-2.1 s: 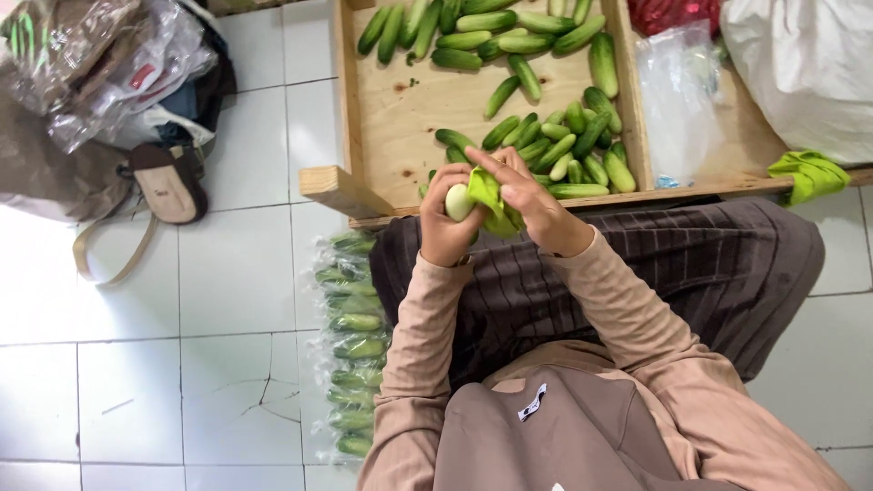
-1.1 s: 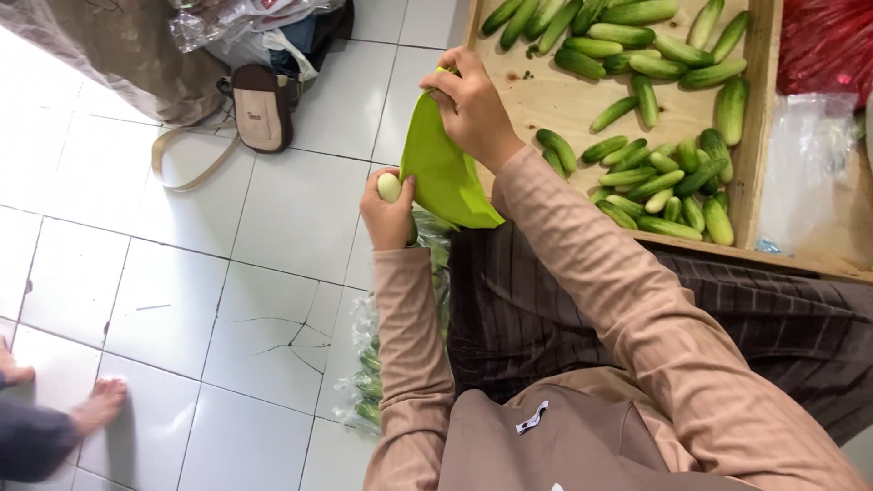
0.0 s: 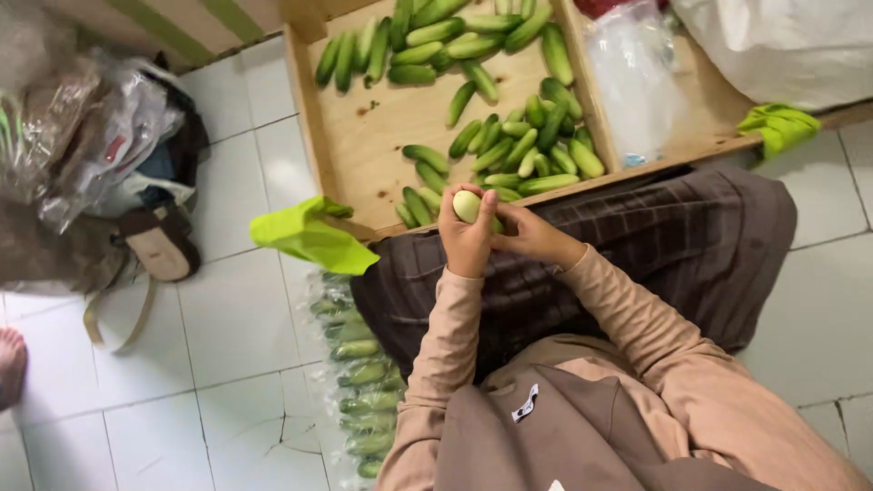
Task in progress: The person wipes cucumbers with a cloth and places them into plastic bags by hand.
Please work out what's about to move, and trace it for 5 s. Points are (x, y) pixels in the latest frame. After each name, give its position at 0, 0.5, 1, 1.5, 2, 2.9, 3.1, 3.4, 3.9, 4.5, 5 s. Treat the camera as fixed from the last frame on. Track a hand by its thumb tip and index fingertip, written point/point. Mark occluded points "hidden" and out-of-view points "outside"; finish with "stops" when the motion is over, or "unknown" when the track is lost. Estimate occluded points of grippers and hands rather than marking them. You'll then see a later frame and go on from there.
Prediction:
large pale green cucumber: (468, 207) (698, 151) (755, 106) (753, 101) (756, 99) (755, 110) (755, 112) (769, 118) (693, 116) (584, 136) (587, 137)
small clear plastic bag: hidden hidden hidden hidden hidden hidden hidden (700, 84) (631, 145) (511, 167) (496, 167)
left hand: (493, 191)/(480, 192) (622, 148)/(624, 142) (659, 119)/(669, 100) (644, 125)/(641, 130) (646, 121)/(646, 117) (657, 118)/(655, 122) (675, 102)/(671, 102) (691, 93)/(689, 95) (605, 159)/(612, 153) (517, 167)/(512, 165) (505, 168)/(497, 168)
right hand: (479, 238)/(468, 214) (679, 172)/(696, 145) (738, 116)/(745, 106) (738, 111)/(739, 103) (739, 108)/(742, 99) (736, 120)/(742, 111) (737, 123)/(744, 111) (741, 122)/(753, 111) (647, 133)/(667, 116) (542, 165)/(563, 140) (587, 168)/(609, 113)

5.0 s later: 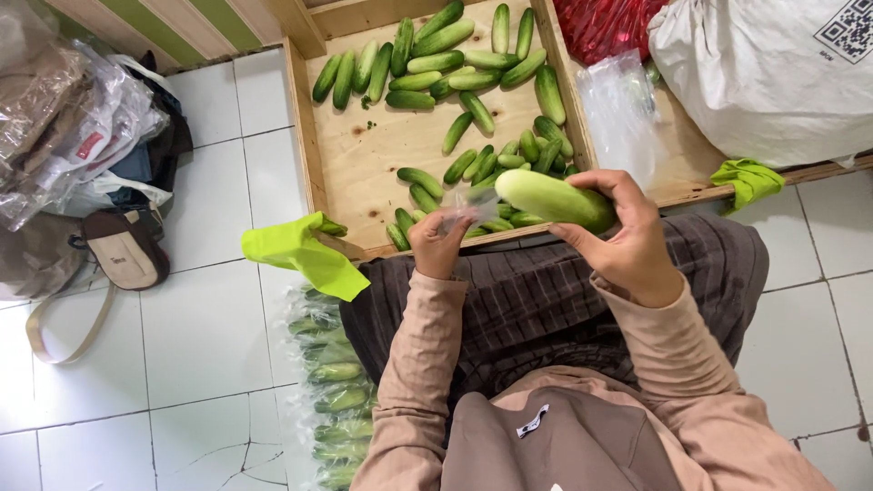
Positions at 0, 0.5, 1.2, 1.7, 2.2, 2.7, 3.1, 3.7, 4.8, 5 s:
large pale green cucumber: (552, 199) (541, 204) (486, 208) (464, 218) (461, 240) (462, 237) (468, 228) (486, 240) (492, 212) (490, 222)
small clear plastic bag: (467, 213) (480, 226) (481, 238) (464, 227) (456, 229) (462, 225) (467, 222) (484, 236) (494, 212) (503, 216)
left hand: (475, 214)/(467, 214) (493, 225)/(485, 223) (465, 216)/(478, 204) (433, 206)/(451, 204) (432, 204)/(456, 208) (434, 214)/(456, 202) (442, 213)/(466, 207) (479, 218)/(490, 228) (505, 225)/(492, 231) (512, 242)/(505, 244)
right hand: (551, 227)/(573, 179) (547, 220)/(545, 186) (476, 219)/(472, 185) (480, 226)/(472, 190) (467, 224)/(468, 222) (468, 220)/(468, 213) (483, 200)/(483, 207) (467, 220)/(461, 211) (478, 237)/(479, 186) (480, 232)/(472, 208)

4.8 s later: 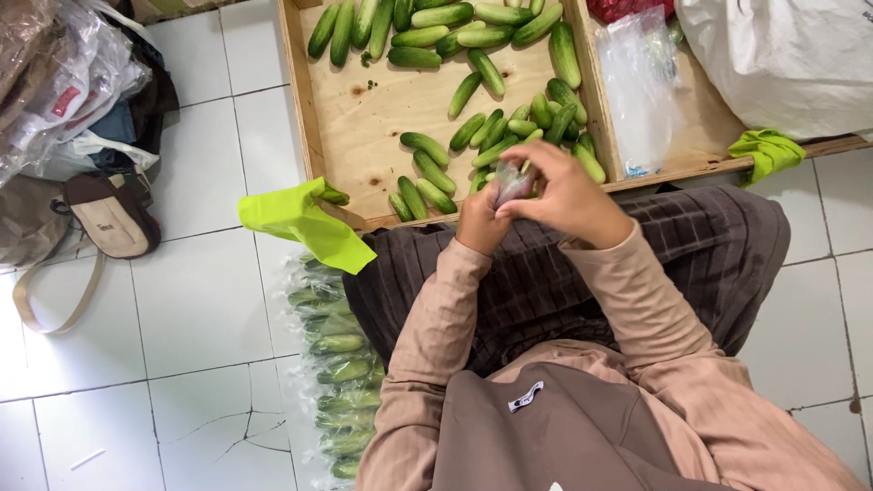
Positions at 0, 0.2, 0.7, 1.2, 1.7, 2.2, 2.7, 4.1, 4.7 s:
large pale green cucumber: (509, 184) (506, 195) (500, 220) (515, 229) (532, 241) (551, 254) (613, 218) (576, 215) (580, 223)
small clear plastic bag: (511, 184) (520, 189) (514, 190) (528, 216) (533, 206) (554, 247) (616, 218) (571, 210) (573, 218)
left hand: (521, 199)/(506, 205) (525, 216)/(517, 218) (507, 193)/(510, 217) (538, 213)/(526, 225) (532, 212)/(530, 211) (593, 210)/(573, 220) (595, 190)/(583, 192) (555, 203)/(552, 204) (554, 213)/(553, 215)
right hand: (495, 211)/(499, 155) (497, 205)/(490, 180) (551, 156)/(555, 155) (539, 210)/(541, 206) (553, 199)/(560, 201) (550, 203)/(540, 202) (552, 206)/(554, 230) (567, 217)/(568, 217) (567, 228)/(570, 227)

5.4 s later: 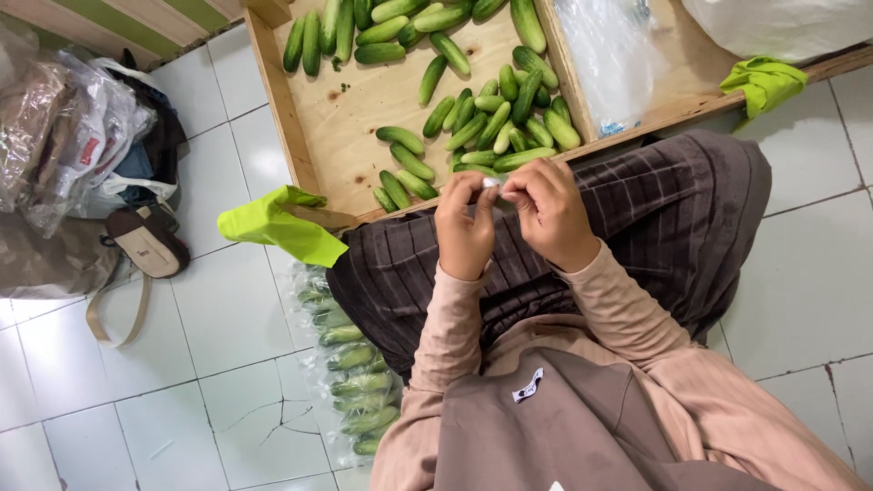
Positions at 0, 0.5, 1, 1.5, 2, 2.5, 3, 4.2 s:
large pale green cucumber: (506, 199) (505, 210) (503, 221) (501, 233) (487, 247) (478, 235) hidden (490, 236)
small clear plastic bag: (501, 192) (501, 200) (500, 216) (499, 227) (483, 244) (473, 230) (477, 218) (489, 235)
left hand: (492, 183)/(492, 185) (506, 201)/(501, 194) (506, 218)/(500, 213) (502, 221)/(496, 218) (461, 211)/(461, 206) (463, 214)/(458, 210) (480, 215)/(470, 217) (482, 219)/(478, 218)
right hand: (501, 190)/(507, 193) (505, 191)/(509, 195) (499, 206)/(495, 203) (491, 218)/(500, 217) (468, 217)/(472, 219) (466, 214)/(465, 213) (478, 205)/(478, 207) (480, 207)/(485, 213)

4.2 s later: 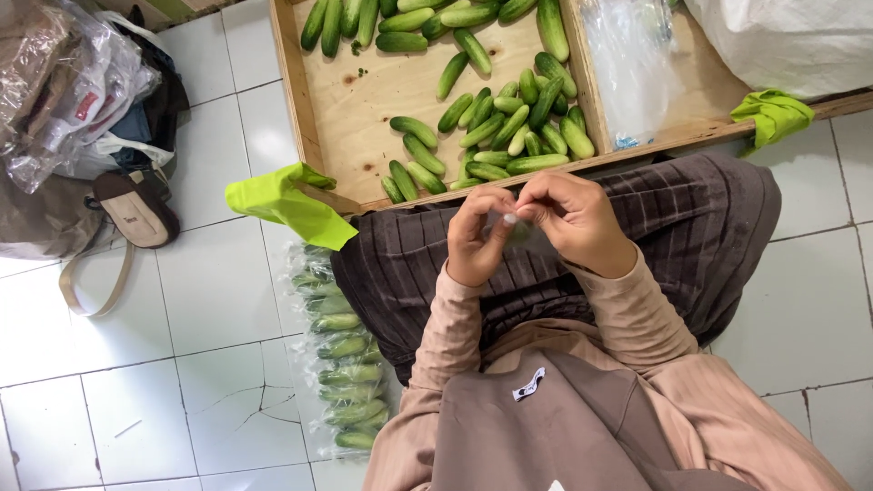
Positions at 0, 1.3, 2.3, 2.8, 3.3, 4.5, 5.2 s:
lime green cloth: (289, 206) (289, 206) (289, 206) (289, 206) (289, 206) (289, 206) (308, 206)
large pale green cucumber: (521, 232) (517, 243) (412, 269) (373, 405) (398, 466) (384, 465) (384, 465)
small clear plastic bag: (520, 230) (517, 235) (404, 262) (364, 403) (393, 466) (379, 465) (379, 465)
left hand: (514, 214)/(510, 212) (522, 213)/(519, 195) (404, 275)/(395, 252) (381, 404)/(365, 397) (392, 465)/(389, 474) (370, 381)/(353, 382) (386, 254)/(377, 248)
right hand: (515, 201)/(518, 208) (522, 178)/(524, 191) (406, 301)/(393, 265) (381, 437)/(353, 410) (384, 399)/(377, 388) (356, 389)/(344, 385) (332, 196)/(342, 176)

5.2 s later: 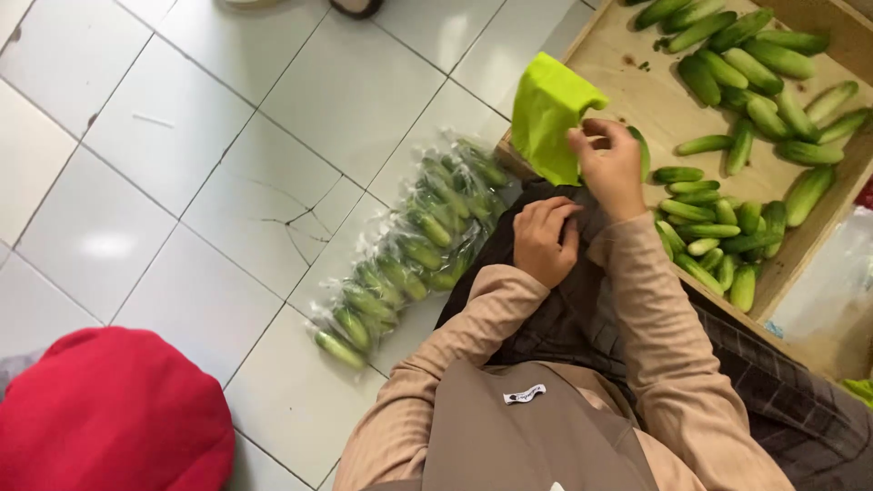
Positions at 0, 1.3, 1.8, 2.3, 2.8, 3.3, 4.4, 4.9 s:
lime green cloth: (551, 117) (685, 305) (684, 305) (677, 306) (682, 305) (788, 283) (761, 233) (763, 233)
slender green cucumber: (618, 172) (618, 172) (618, 172) (651, 206) (743, 205) (692, 221) (717, 232) (713, 209)
left hand: (574, 219)/(578, 208) (593, 156)/(583, 151) (601, 181)/(575, 164) (665, 191)/(641, 182) (741, 200)/(733, 183) (680, 189)/(693, 221) (686, 244)/(693, 207) (683, 213)/(683, 192)
right hand: (568, 130)/(585, 122) (710, 294)/(700, 289) (706, 289)/(692, 285) (698, 289)/(685, 285) (717, 301)/(708, 292) (813, 287)/(812, 276) (766, 225)/(766, 215) (747, 239)/(760, 223)

